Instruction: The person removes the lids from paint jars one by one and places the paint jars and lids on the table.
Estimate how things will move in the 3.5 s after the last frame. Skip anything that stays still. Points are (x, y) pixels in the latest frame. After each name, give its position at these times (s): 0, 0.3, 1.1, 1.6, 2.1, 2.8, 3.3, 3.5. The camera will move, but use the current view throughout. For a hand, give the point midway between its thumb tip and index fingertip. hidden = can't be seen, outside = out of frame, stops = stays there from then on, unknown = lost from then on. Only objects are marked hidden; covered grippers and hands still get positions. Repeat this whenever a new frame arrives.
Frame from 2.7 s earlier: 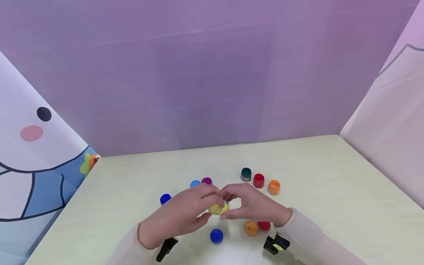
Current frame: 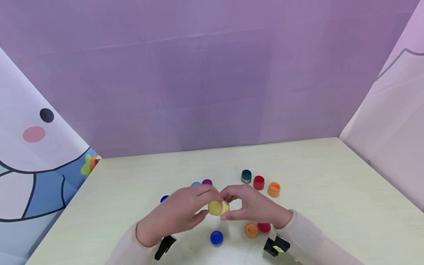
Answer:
yellow paint jar: (225, 208) (225, 208) (225, 206) (225, 206) (224, 205) (223, 197) (224, 193) (225, 193)
yellow jar lid: (215, 208) (215, 207) (215, 205) (214, 206) (214, 204) (206, 195) (199, 195) (196, 198)
left hand: (212, 209) (212, 209) (213, 208) (214, 208) (216, 206) (208, 197) (200, 199) (195, 201)
right hand: (216, 210) (216, 210) (216, 209) (216, 208) (216, 208) (218, 201) (220, 197) (221, 196)

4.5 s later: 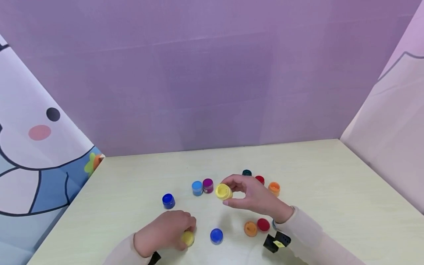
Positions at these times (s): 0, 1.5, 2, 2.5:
yellow paint jar: (223, 192) (218, 214) (188, 189) (184, 192)
left hand: (188, 242) (218, 217) (189, 191) (183, 194)
right hand: (220, 195) (215, 211) (218, 201) (218, 203)

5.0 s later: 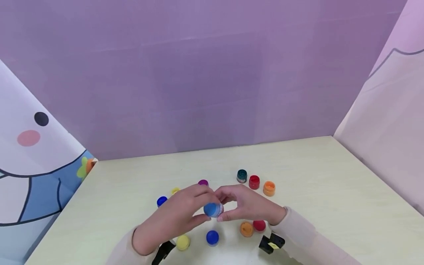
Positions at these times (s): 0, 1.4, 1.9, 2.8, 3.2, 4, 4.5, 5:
light blue jar lid: (211, 210) (211, 200) (209, 202) (210, 208) (208, 206) (208, 210) (208, 207) (208, 206)
left hand: (213, 216) (216, 204) (215, 205) (209, 212) (211, 209) (209, 215) (212, 211) (211, 209)

